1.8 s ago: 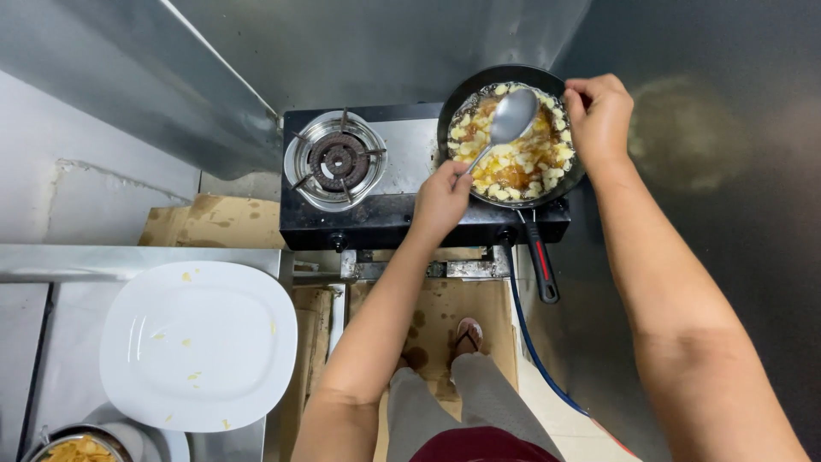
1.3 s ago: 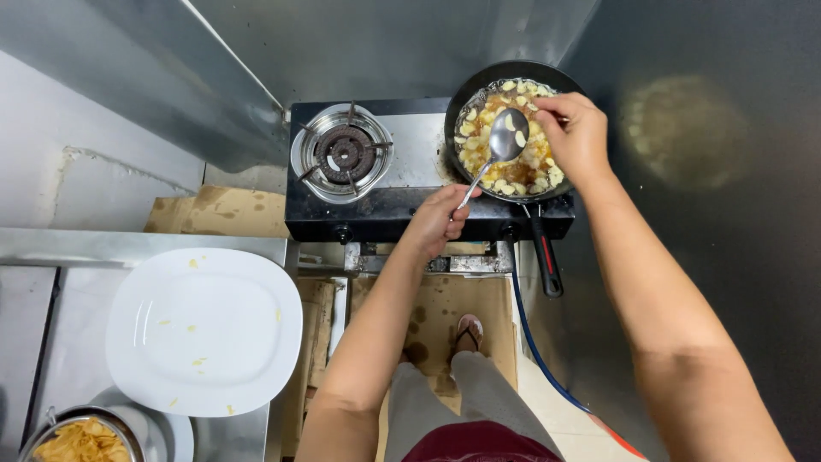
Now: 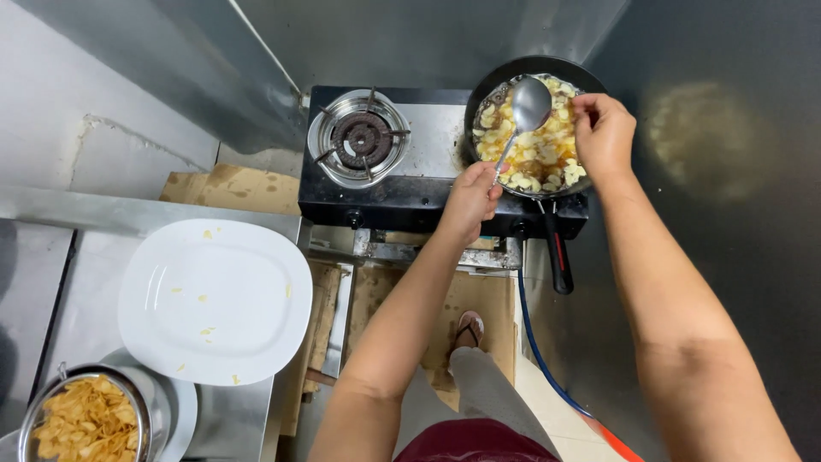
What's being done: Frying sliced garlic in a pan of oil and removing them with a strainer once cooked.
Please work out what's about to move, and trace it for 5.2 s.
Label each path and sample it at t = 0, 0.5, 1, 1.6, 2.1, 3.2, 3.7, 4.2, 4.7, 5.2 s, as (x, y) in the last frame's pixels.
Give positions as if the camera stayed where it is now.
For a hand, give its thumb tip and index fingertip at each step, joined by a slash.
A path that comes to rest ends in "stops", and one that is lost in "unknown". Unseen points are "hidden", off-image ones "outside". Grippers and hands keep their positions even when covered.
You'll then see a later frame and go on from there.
metal spoon: (522, 122) (392, 192) (200, 362) outside outside outside outside outside outside outside
black-handled mesh strainer of fried garlic: (87, 421) (87, 421) (87, 421) (109, 417) (111, 413) (108, 412) (113, 407) (102, 426) (115, 408) (113, 410)
left hand: (491, 169)/(509, 166) (375, 248)/(386, 242) (224, 433)/(223, 417) outside outside outside outside outside outside outside
right hand: (588, 113)/(574, 102) (512, 161)/(514, 144) (288, 308)/(271, 301) outside outside outside outside/(190, 453) outside outside/(185, 448) outside/(186, 450)

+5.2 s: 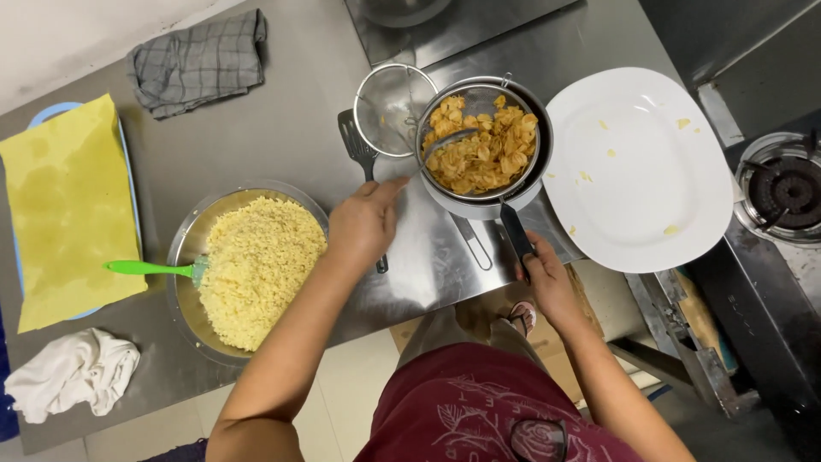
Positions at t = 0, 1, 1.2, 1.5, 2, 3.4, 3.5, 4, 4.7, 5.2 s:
metal spoon: (436, 145) (481, 117) (490, 113) (492, 128) (504, 161) (495, 157) (488, 154) (423, 136) (439, 170) (409, 165)
left hand: (388, 202)/(406, 184) (441, 157)/(452, 146) (450, 145)/(462, 139) (445, 148)/(459, 150) (456, 178)/(473, 175) (450, 188)/(464, 172) (444, 185)/(456, 169) (386, 181)/(392, 166) (398, 212)/(407, 195) (376, 216)/(383, 198)
right hand: (529, 256)/(518, 233) (535, 258)/(523, 232) (537, 259)/(524, 232) (528, 253)/(525, 229) (528, 253)/(526, 229) (525, 254)/(522, 231) (526, 253)/(522, 231) (525, 252)/(523, 229) (517, 174)/(521, 157) (478, 131)/(483, 119)

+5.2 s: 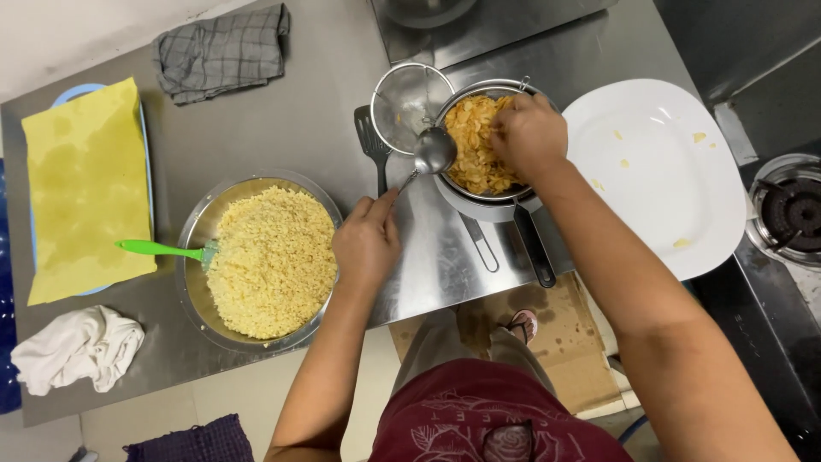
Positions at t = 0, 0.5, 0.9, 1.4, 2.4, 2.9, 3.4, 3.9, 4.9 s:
metal spoon: (425, 163) (423, 147) (477, 156) (438, 123) (474, 135) (480, 157) (490, 194) (477, 148) (485, 135)
left hand: (388, 212)/(397, 194) (388, 188)/(397, 172) (434, 189)/(447, 178) (435, 154)/(441, 147) (435, 180)/(452, 162) (451, 212)/(462, 184) (455, 236)/(467, 217) (447, 198)/(459, 176) (452, 178)/(467, 160)
right hand: (494, 135)/(499, 124) (549, 173)/(560, 151) (517, 243)/(520, 236) (503, 242)/(504, 236) stops

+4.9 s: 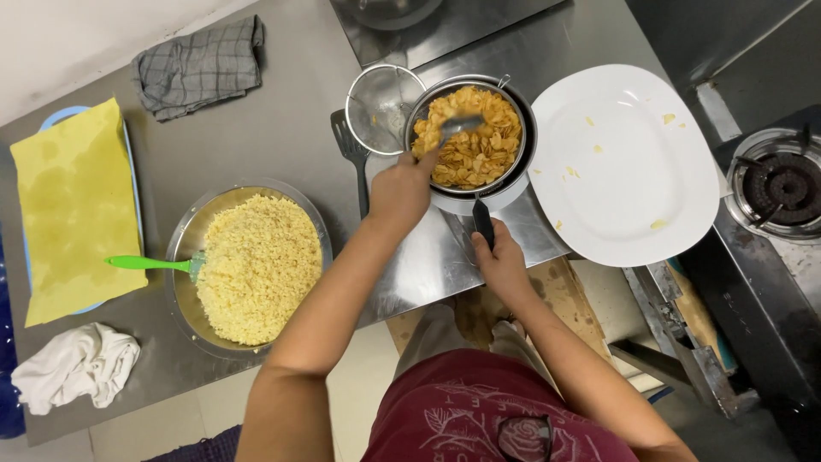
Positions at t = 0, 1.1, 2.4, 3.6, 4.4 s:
metal spoon: (448, 131) (446, 153) (445, 150) (437, 188) (433, 153)
left hand: (419, 174)/(433, 156) (408, 193)/(426, 175) (414, 186)/(423, 180) (405, 209)/(407, 217) (393, 201)/(408, 183)

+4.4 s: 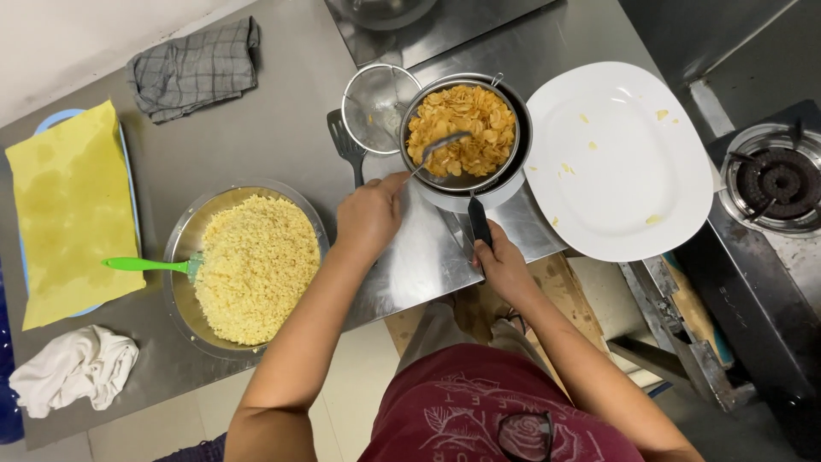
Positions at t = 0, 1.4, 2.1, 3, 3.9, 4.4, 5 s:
metal spoon: (432, 149) (444, 142) (439, 151) (445, 144) (441, 136) (437, 134) (537, 139)
left hand: (392, 197)/(407, 179) (411, 186)/(424, 171) (397, 187)/(412, 176) (414, 188)/(428, 171) (407, 189)/(420, 171) (404, 188)/(416, 171) (491, 189)/(507, 176)
right hand: (478, 242)/(478, 221) (478, 241)/(479, 221) (480, 240)/(480, 222) (479, 240)/(477, 223) (479, 242)/(478, 223) (464, 243)/(468, 219) (566, 283)/(574, 270)

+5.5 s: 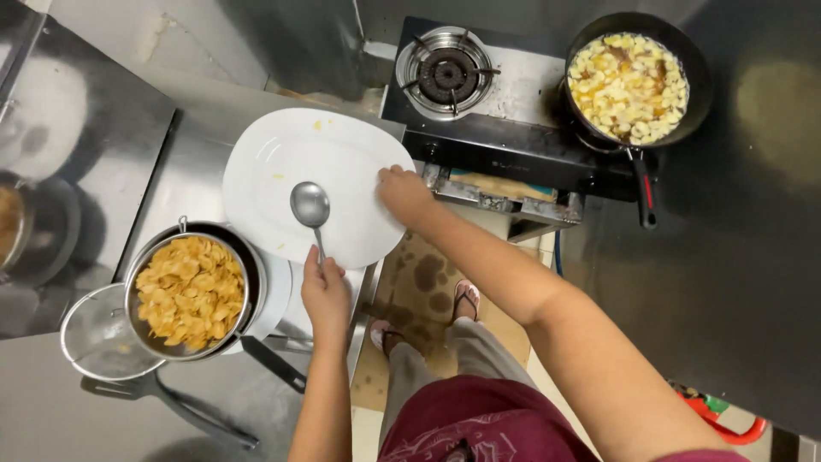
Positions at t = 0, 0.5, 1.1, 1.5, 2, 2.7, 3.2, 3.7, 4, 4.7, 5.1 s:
dark grey slotted spatula: (167, 395) (167, 395) (167, 395) (174, 390) (107, 413) (370, 218) (577, 131) (644, 96) (625, 95) (612, 114) (637, 78)
small raw garlic slice: hidden hidden hidden hidden (430, 179) (685, 86) hidden hidden hidden hidden hidden
left hand: (326, 263)/(314, 249) (332, 261)/(309, 248) (304, 326)/(281, 305) (216, 427)/(181, 426) (177, 417)/(163, 422) (411, 281)/(393, 262) (581, 218)/(572, 169) (602, 147)/(616, 128) (588, 130)/(599, 118) (587, 141)/(588, 132) (602, 118)/(612, 100)
right hand: (391, 189)/(388, 194) (385, 191)/(384, 196) (383, 185)/(387, 183) (385, 193)/(376, 186) (435, 175)/(437, 159) (693, 86)/(700, 67) (727, 66)/(739, 39) (711, 66)/(724, 40) (702, 55)/(697, 39) (669, 187)/(691, 186) (648, 213)/(662, 216)

